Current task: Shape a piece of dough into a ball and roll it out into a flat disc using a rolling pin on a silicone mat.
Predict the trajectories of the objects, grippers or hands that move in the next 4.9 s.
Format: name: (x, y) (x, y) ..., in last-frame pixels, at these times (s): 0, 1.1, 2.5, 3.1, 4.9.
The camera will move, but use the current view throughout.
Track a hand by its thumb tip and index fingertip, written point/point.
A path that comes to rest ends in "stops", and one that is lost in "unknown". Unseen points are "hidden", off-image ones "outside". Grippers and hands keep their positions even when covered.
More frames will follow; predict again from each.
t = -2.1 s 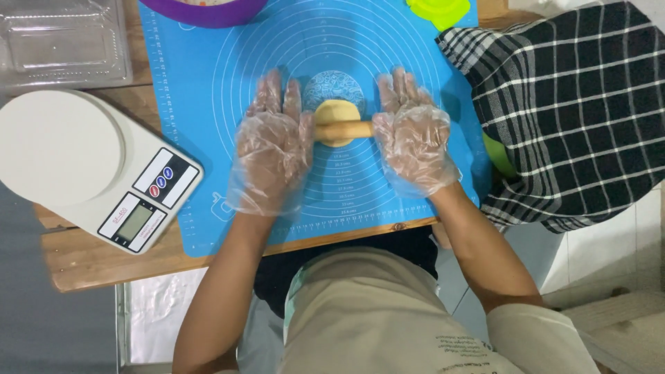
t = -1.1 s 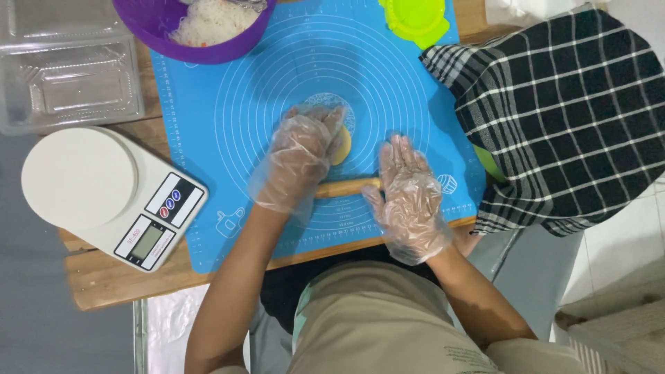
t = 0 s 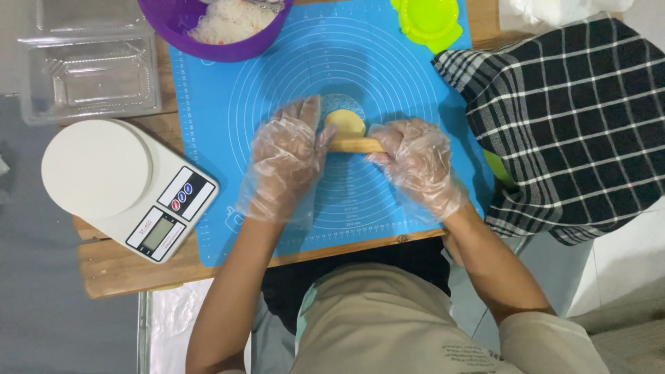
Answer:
wooden rolling pin: (353, 145) (351, 121) (351, 133) (350, 161) (347, 114)
left hand: (341, 130)/(318, 96) (338, 93)/(313, 59) (338, 127)/(326, 93) (359, 122)/(346, 118) (326, 88)/(303, 60)
right hand: (368, 155)/(366, 136) (376, 99)/(379, 61) (366, 113)/(369, 71) (372, 158)/(375, 120) (422, 92)/(397, 43)

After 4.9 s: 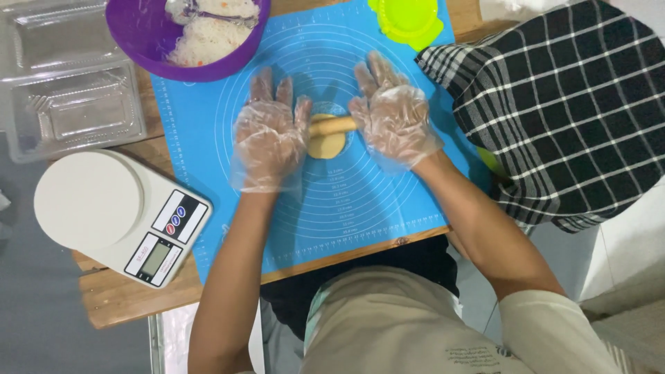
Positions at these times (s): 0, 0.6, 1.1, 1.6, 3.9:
wooden rolling pin: (332, 126) (330, 133) (329, 136) (338, 168) (333, 142)
left hand: (308, 102)/(284, 75) (305, 114)/(282, 81) (307, 122)/(284, 91) (323, 185)/(293, 147) (309, 128)/(288, 93)
right hand: (404, 98)/(374, 51) (368, 101)/(360, 71) (355, 107)/(353, 72) (370, 173)/(359, 124) (355, 135)/(360, 94)

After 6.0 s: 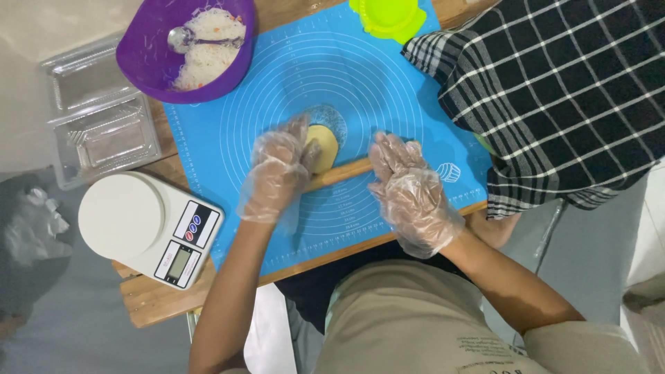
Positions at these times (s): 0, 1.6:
pale yellow dough disc: (320, 149) (309, 132)
wooden rolling pin: (343, 172) (318, 133)
left hand: (320, 145)/(300, 128) (286, 106)/(268, 81)
right hand: (366, 190)/(371, 145) (389, 114)/(356, 86)

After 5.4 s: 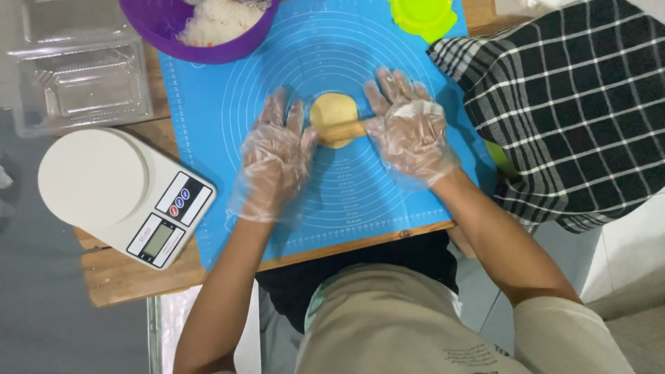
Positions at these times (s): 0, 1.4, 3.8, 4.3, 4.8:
wooden rolling pin: (342, 131) (351, 187) (335, 109) (332, 97) (342, 132)
left hand: (316, 136)/(298, 101) (308, 116)/(284, 95) (313, 86)/(292, 56) (305, 58)/(288, 41) (323, 138)/(303, 101)
right hand: (363, 123)/(365, 81) (377, 183)/(369, 161) (388, 61)/(371, 38) (380, 32)/(366, 11) (367, 120)/(350, 92)

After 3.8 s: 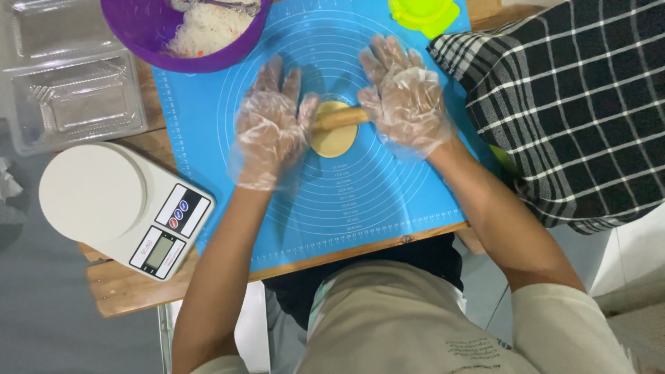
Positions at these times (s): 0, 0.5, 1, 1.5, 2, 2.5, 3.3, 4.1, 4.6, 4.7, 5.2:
pale yellow dough disc: (334, 130) (334, 130) (334, 130) (334, 130) (339, 139) (334, 148) stops
wooden rolling pin: (340, 118) (336, 105) (348, 144) (361, 183) (364, 184) (356, 180) (347, 124) (347, 147) (341, 147) (344, 161) (339, 156)
left hand: (316, 97)/(294, 65) (307, 68)/(289, 49) (328, 154)/(307, 114) (348, 207)/(326, 169) (343, 114)/(331, 113) (311, 128)/(283, 108) (259, 77)/(283, 53) (318, 137)/(299, 101) (313, 142)/(290, 107) (318, 168)/(297, 132) (311, 152)/(286, 120)
right hand: (395, 66)/(376, 43) (386, 35)/(371, 12) (374, 131)/(355, 101) (394, 192)/(388, 151) (408, 198)/(388, 167) (396, 168)/(387, 144) (370, 94)/(366, 51) (386, 133)/(377, 96) (364, 134)/(365, 91) (371, 170)/(369, 119) (366, 155)/(368, 106)

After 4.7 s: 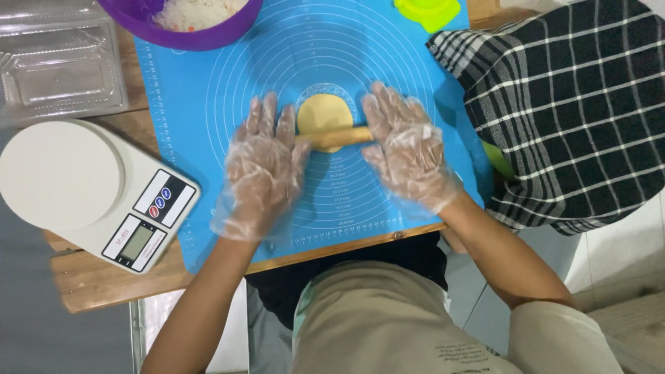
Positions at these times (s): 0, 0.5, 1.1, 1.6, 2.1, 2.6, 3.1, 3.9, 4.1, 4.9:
wooden rolling pin: (336, 137) (331, 132) (342, 164) (346, 174) (346, 174) (341, 117) (339, 92) (346, 131) (347, 144) (341, 146)
left hand: (310, 141)/(288, 104) (303, 124)/(278, 91) (321, 143)/(303, 112) (329, 107)/(322, 108) (308, 112)/(290, 70) (314, 116)/(291, 78) (310, 53)/(291, 23) (326, 158)/(299, 111) (333, 187)/(304, 136) (321, 163)/(298, 121)
right hand: (362, 149)/(363, 95) (357, 134)/(362, 83) (372, 191)/(371, 144) (377, 205)/(374, 163) (369, 185)/(367, 149) (366, 126)/(361, 97) (362, 60)/(368, 21) (372, 146)/(372, 95) (374, 165)/(375, 113) (365, 144)/(362, 122)

